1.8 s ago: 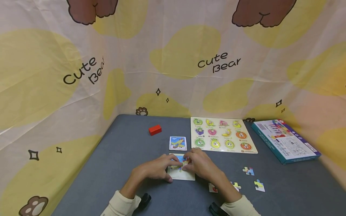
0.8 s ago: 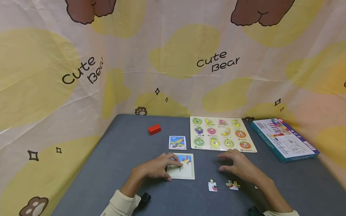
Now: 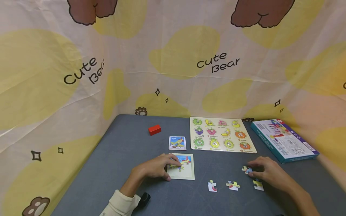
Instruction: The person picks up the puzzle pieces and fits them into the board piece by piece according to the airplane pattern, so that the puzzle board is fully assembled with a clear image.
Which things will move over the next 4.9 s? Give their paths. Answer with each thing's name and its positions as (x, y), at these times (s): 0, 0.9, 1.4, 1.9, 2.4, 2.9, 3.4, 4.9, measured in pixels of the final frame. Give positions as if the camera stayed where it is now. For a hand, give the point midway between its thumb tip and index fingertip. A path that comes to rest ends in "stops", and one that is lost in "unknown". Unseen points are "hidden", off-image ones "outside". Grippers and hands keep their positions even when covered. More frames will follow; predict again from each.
blue jigsaw piece with yellow and red marks: (247, 170) (248, 170) (248, 170) (246, 169) (230, 166) (210, 166) (193, 166) (187, 165)
right hand: (246, 171) (248, 171) (249, 172) (247, 172) (231, 170) (210, 169) (194, 168) (185, 167)

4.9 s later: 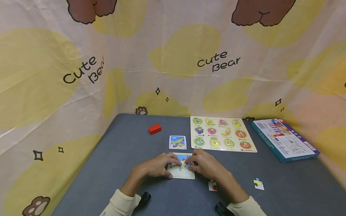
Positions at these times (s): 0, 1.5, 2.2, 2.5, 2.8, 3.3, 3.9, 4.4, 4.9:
white corner jigsaw piece with red wheel: (212, 187) (212, 187) (212, 186) (212, 186) (212, 186) (211, 185) (200, 181) (186, 175) (175, 172)
left hand: (176, 172) (179, 172) (179, 173) (179, 173) (177, 174) (175, 173) (170, 171) stops
right hand: (185, 167) (209, 181) (212, 190) (212, 190) (212, 191) (211, 189) (200, 184) (186, 177) (176, 173)

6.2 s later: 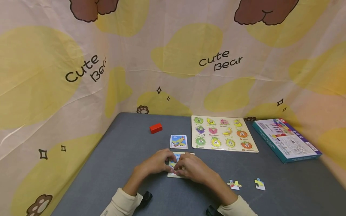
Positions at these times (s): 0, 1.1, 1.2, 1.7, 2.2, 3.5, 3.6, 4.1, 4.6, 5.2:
white, red and yellow edge jigsaw piece: (235, 185) (235, 185) (235, 185) (235, 185) (235, 185) (222, 180) (220, 178) (204, 173) (188, 171) (182, 170)
right hand: (173, 173) (210, 174) (214, 176) (230, 183) (235, 188) (223, 184) (221, 181) (205, 176) (190, 173) (184, 172)

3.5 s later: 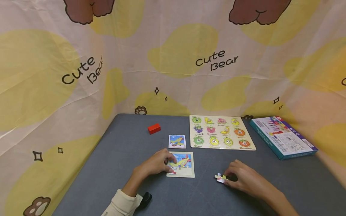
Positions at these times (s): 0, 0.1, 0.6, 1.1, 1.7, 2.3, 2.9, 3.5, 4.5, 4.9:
white, red and yellow edge jigsaw piece: (221, 178) (218, 176) (203, 172) (187, 171) (180, 170) stops
right hand: (222, 182) (219, 180) (204, 175) (188, 173) (183, 172) (181, 172) (180, 171) (180, 172) (187, 168) (213, 169)

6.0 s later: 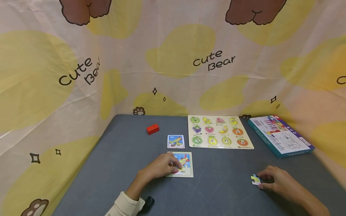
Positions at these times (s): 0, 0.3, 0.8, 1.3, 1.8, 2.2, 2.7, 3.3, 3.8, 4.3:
yellow and white corner jigsaw piece: (256, 180) (255, 180) (256, 181) (239, 176) (214, 172) (201, 170) (189, 171) (186, 170) stops
right hand: (256, 181) (256, 183) (257, 184) (239, 180) (215, 176) (202, 174) (191, 173) (188, 171) (185, 172) (184, 172)

